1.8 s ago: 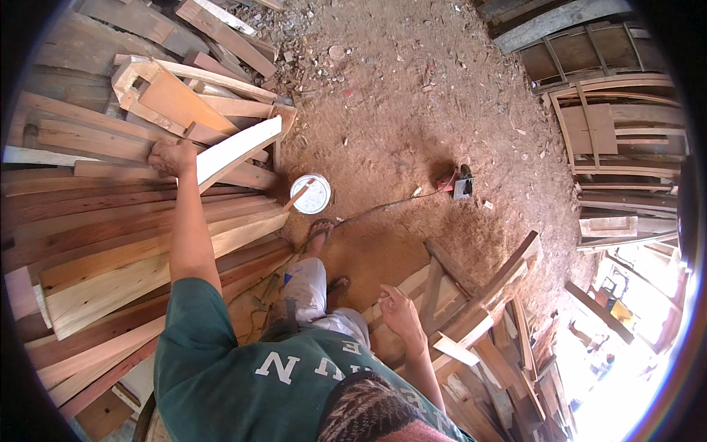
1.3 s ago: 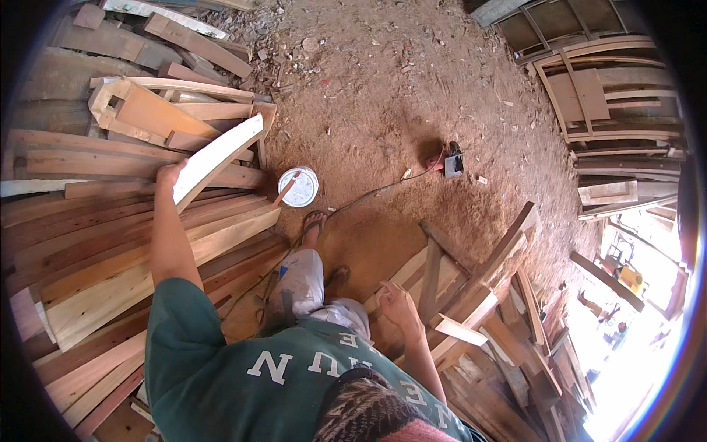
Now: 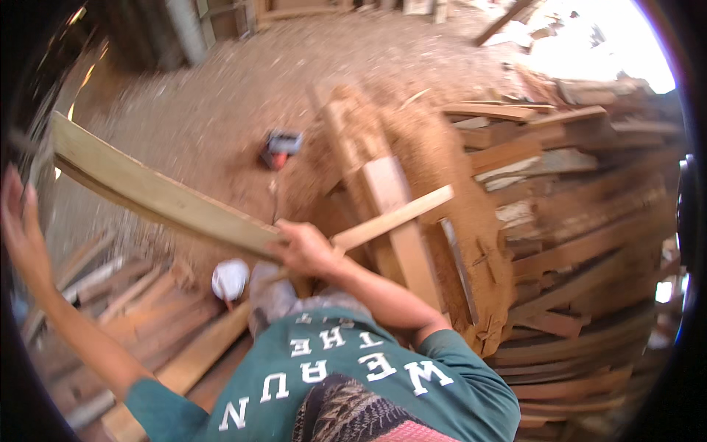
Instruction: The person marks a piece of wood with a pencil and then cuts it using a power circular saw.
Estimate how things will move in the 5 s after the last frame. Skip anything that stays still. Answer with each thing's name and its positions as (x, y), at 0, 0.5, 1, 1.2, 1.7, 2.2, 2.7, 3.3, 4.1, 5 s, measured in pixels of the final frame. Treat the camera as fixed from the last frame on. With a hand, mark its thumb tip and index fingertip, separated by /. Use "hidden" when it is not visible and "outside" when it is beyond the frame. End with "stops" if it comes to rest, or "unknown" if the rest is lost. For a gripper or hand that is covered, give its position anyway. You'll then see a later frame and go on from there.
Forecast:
white-faced wooden plank with a short leg: (166, 199) (238, 139) (206, 165) (206, 168) (208, 169) (165, 173) (148, 151) (388, 187) (387, 165) (396, 147)
red circular saw: (281, 148) (281, 148) (281, 148) (281, 148) (288, 145) (250, 142) (354, 254) (457, 312) (485, 310) (479, 265)
right hand: (273, 244)/(282, 238) (253, 152)/(261, 149) (258, 158)/(263, 159) (257, 158)/(264, 153) (283, 161)/(284, 154) (245, 149)/(254, 146) (346, 284)/(347, 261) (449, 330)/(456, 315) (481, 324)/(485, 312) (470, 280)/(472, 270)

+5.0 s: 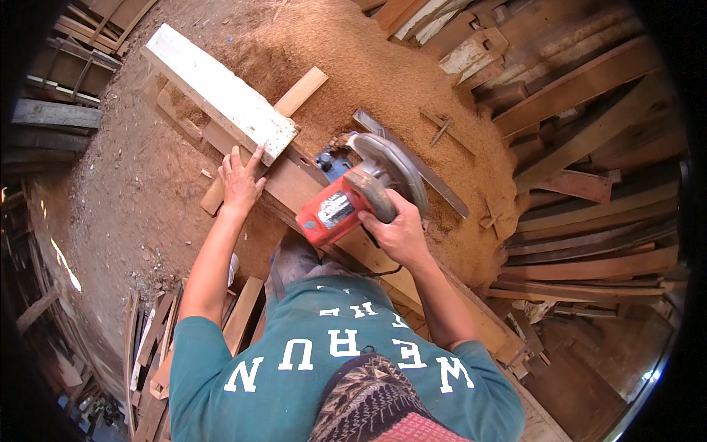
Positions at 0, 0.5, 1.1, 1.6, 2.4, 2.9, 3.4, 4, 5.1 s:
white-faced wooden plank with a short leg: (219, 92) (216, 90) (216, 90) (209, 89) (220, 84) (217, 84) (211, 85) (211, 83) (206, 80)
red circular saw: (359, 193) (319, 165) (317, 160) (307, 148) (300, 145) (299, 145) (302, 144) (300, 141) (286, 132)
left hand: (261, 180)/(262, 145) (263, 182)/(258, 145) (251, 193)/(243, 152) (238, 185)/(233, 154) (250, 169)/(240, 156) (252, 173)/(242, 152) (245, 182)/(227, 157) (248, 180)/(229, 155) (249, 186)/(238, 151)
right hand: (360, 215)/(365, 195) (317, 195)/(321, 178) (307, 194)/(311, 175) (279, 192)/(287, 175) (262, 189)/(277, 171) (267, 187)/(278, 170) (263, 185)/(280, 169) (267, 185)/(279, 167) (274, 174)/(275, 157)

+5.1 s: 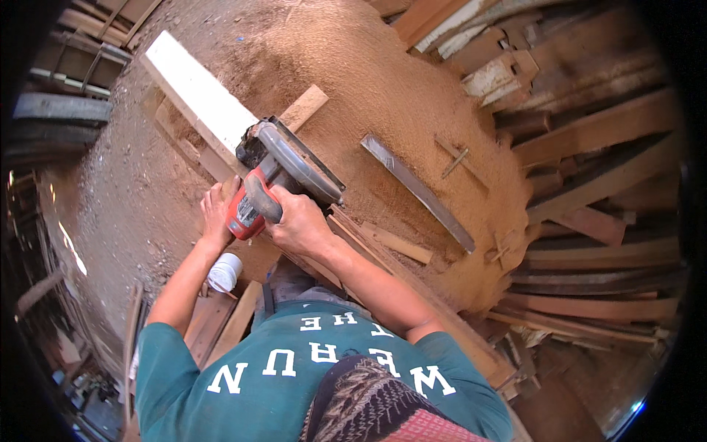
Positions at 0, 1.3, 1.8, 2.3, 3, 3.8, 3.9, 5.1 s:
white-faced wooden plank with a short leg: (202, 99) (201, 95) (199, 90) (264, 100) (161, 167) (160, 250) (161, 250) (165, 234)
red circular saw: (279, 177) (265, 169) (251, 159) (353, 186) (383, 241) (159, 195) (163, 190) (195, 168)
left hand: (248, 213)/(237, 177) (253, 211)/(237, 178) (247, 213)/(236, 180) (253, 207)/(250, 181) (218, 269)/(189, 249) (192, 271)/(183, 268) (193, 270)/(184, 267) (203, 276)/(192, 268)
right hand: (268, 219)/(269, 199) (259, 199)/(260, 187) (246, 187)/(248, 170) (352, 217)/(360, 196) (390, 270)/(398, 254) (164, 201)/(162, 192) (167, 197)/(165, 188) (160, 236)/(170, 234)

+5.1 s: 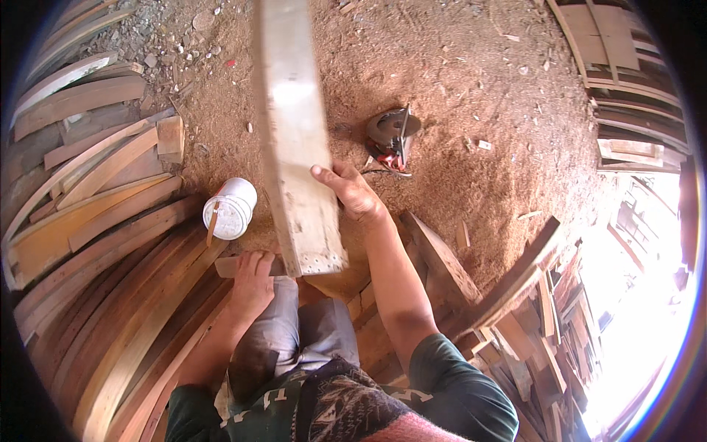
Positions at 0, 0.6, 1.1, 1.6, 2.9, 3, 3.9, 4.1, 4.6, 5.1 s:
white-faced wooden plank with a short leg: (296, 138) (558, 296) (327, 209) (58, 291) (134, 190) stops
flat wooden strip: (442, 275) (442, 275) (442, 275) (442, 275) (442, 275) (442, 275) (411, 316) (389, 332) hidden hidden
left hand: (272, 280)/(272, 254) (268, 267)/(278, 267) (198, 388)/(170, 329) (69, 303)/(66, 286) (155, 206)/(144, 205) (196, 215)/(186, 206) (460, 307)/(460, 287) (479, 302)/(482, 286) (474, 320)/(481, 309) (468, 338)/(475, 328)
right hand: (313, 169)/(308, 167) (438, 378)/(444, 363) (348, 375)/(350, 362) (252, 317)/(251, 296) (334, 353)/(335, 344) (345, 361)/(348, 351) (418, 381)/(432, 377) (405, 384)/(423, 381) (439, 344)/(444, 335) (460, 250)/(465, 243)

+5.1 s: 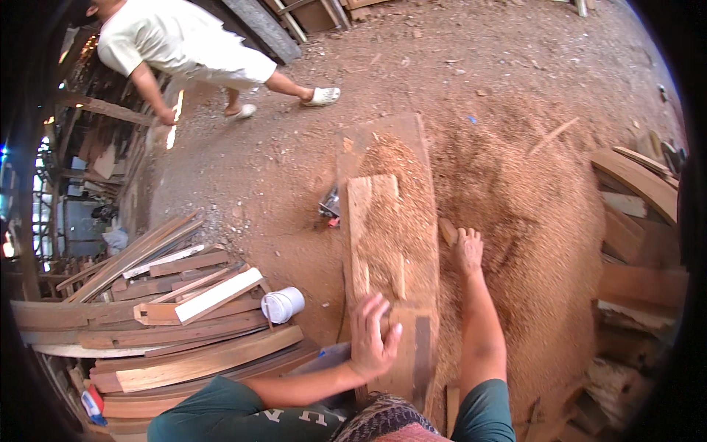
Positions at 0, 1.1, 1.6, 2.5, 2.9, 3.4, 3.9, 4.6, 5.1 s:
short wooden block: (447, 231) (478, 372) outside outside outside outside outside outside outside
left hand: (399, 325)/(386, 303) (400, 310)/(384, 286) (314, 341)/(311, 324) (297, 331)/(298, 323) (376, 428)/(389, 420) (354, 429)/(362, 420) (325, 416)/(327, 406) (328, 409)/(329, 398) outside/(360, 438)
right hand: (459, 243)/(460, 233) (479, 377)/(491, 368) outside outside outside outside outside outside outside/(448, 441)

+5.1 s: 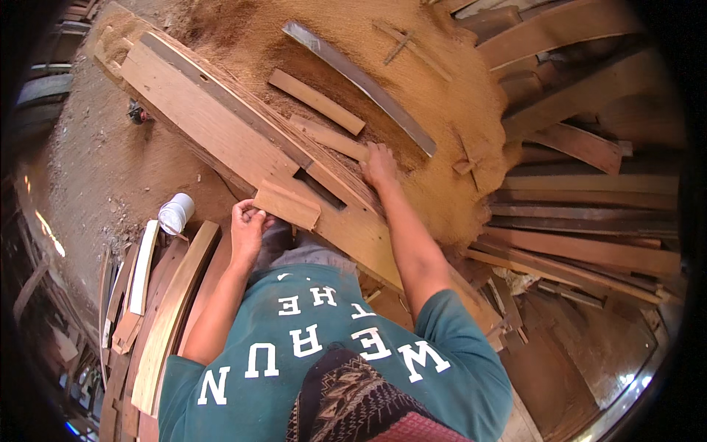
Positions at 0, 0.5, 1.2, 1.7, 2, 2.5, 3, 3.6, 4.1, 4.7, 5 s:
flat wooden strip: (329, 138) (344, 136) (349, 218) (345, 205) (347, 209) (219, 124) (222, 131) (228, 132) (229, 135) (229, 142) (229, 142)
short wooden block: (287, 204) (287, 204) (285, 193) (273, 186) (282, 190) (293, 195) (306, 201) (297, 196) (297, 193) (299, 199) (299, 199)
left hand: (262, 211)/(255, 202) (259, 200)/(242, 190) (265, 178)/(252, 175) (254, 170)/(241, 168) (260, 177)/(252, 173) (253, 196)/(244, 185) (230, 152)/(231, 124) (236, 145)/(248, 125) (237, 149)/(250, 119) (240, 228)/(243, 235) (251, 217)/(255, 200)
right hand: (362, 164)/(369, 146) (370, 169)/(379, 159) (381, 256)/(382, 260) (377, 238)/(379, 240) (379, 255)/(377, 237) (244, 159)/(259, 137) (322, 222)/(332, 199) (307, 210)/(319, 191) (309, 209)/(319, 189) (347, 275)/(353, 265) (316, 286)/(316, 287)

